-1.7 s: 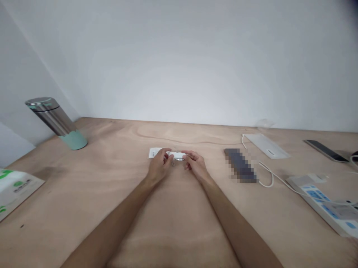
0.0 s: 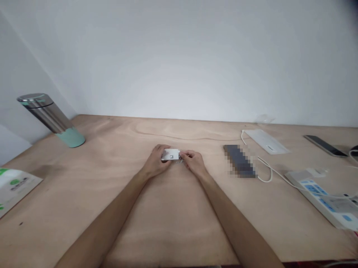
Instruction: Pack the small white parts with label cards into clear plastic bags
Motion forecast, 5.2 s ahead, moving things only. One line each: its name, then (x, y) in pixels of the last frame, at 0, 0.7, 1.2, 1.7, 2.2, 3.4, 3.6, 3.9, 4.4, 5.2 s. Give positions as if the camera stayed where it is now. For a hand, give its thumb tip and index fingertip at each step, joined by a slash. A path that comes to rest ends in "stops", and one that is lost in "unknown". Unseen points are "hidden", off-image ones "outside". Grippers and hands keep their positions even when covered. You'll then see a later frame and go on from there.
tiny white ear tip: hidden hidden hidden (184, 155) (176, 159) hidden hidden hidden hidden hidden
left hand: (170, 160)/(172, 148) (172, 161)/(175, 156) (172, 161)/(177, 157) (174, 161)/(177, 156) (173, 160)/(177, 155) (166, 162)/(173, 151) (166, 159)/(169, 148) (168, 154)/(164, 146) (167, 151)/(163, 146) (168, 151)/(166, 151)
right hand: (182, 153)/(180, 156) (185, 156)/(180, 151) (183, 156)/(181, 146) (192, 154)/(190, 147) (185, 156)/(180, 151) (183, 160)/(175, 154) (182, 160)/(175, 153) (181, 155)/(178, 150) (183, 152)/(181, 152) (184, 151)/(185, 146)

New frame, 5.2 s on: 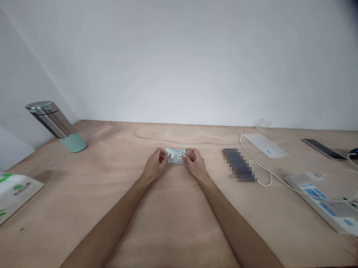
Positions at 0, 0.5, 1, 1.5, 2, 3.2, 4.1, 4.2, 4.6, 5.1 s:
left hand: (169, 156)/(166, 156) (164, 160)/(169, 158) (163, 161)/(167, 157) (166, 157)/(167, 154) (167, 152)/(167, 153) (165, 162)/(168, 144) (166, 163)/(170, 150) (166, 163)/(171, 153) (163, 161)/(169, 156) (167, 163)/(168, 157)
right hand: (184, 156)/(185, 150) (185, 157)/(184, 158) (186, 160)/(178, 154) (186, 158)/(179, 154) (184, 157)/(179, 153) (184, 157)/(181, 157) (185, 156)/(185, 156) (185, 156)/(186, 157) (186, 157)/(183, 158) (185, 157)/(185, 153)

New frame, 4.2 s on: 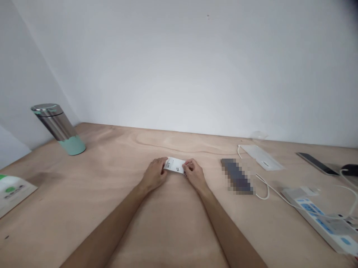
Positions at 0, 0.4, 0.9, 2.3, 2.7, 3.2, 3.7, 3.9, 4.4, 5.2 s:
clear plastic bag with white label card: (175, 165) (173, 166) (173, 165) (174, 166) (174, 166) (173, 165) (169, 163) (169, 163) (170, 164) (162, 158)
coiled white earphone cable: hidden hidden hidden (182, 173) (181, 174) (181, 170) (180, 166) (181, 166) (182, 166) (177, 164)

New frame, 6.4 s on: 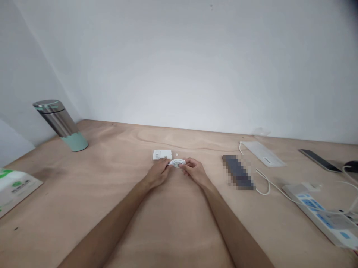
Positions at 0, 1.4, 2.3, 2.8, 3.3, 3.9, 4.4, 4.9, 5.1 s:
left hand: (172, 165)/(174, 165) (174, 166)/(175, 164) (171, 165)/(176, 160) (173, 163)/(177, 164) (173, 163)/(172, 165) (174, 167)/(173, 161) (173, 166)/(172, 154) (173, 165)/(174, 159) (173, 164)/(174, 160)
right hand: (180, 164)/(182, 165) (178, 166)/(176, 162) (178, 164)/(175, 159) stops

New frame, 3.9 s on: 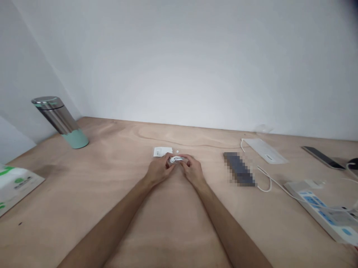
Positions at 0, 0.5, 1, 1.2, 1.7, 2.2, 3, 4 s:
left hand: (174, 164)/(174, 158) (174, 162)/(172, 151) (174, 162)/(175, 156) (173, 161)/(174, 157) (171, 160)/(175, 153) (170, 161)/(175, 152) (174, 162)/(176, 159) (171, 156)/(170, 157)

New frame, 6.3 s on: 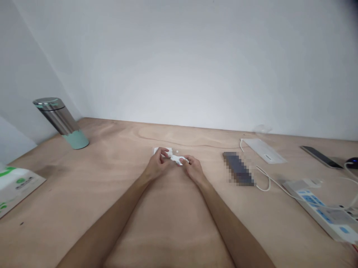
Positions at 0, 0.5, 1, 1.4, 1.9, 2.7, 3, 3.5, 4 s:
clear plastic bag with white label card: (162, 151) (166, 154) (169, 161) (172, 161) stops
coiled white earphone cable: (176, 159) (182, 156) (181, 157) (185, 158) (184, 160) (180, 163) (179, 163) hidden hidden
left hand: (169, 161)/(168, 152) (170, 162)/(167, 152) (174, 167)/(171, 152) (176, 168)/(173, 154) (178, 168)/(172, 163) stops
right hand: (182, 158)/(179, 159) (187, 155)/(184, 153) (184, 154)/(186, 155) (186, 155)/(186, 154) (182, 157)/(188, 157) (183, 156)/(180, 163) (182, 157)/(179, 165) (181, 160)/(179, 154) (185, 160)/(184, 155)

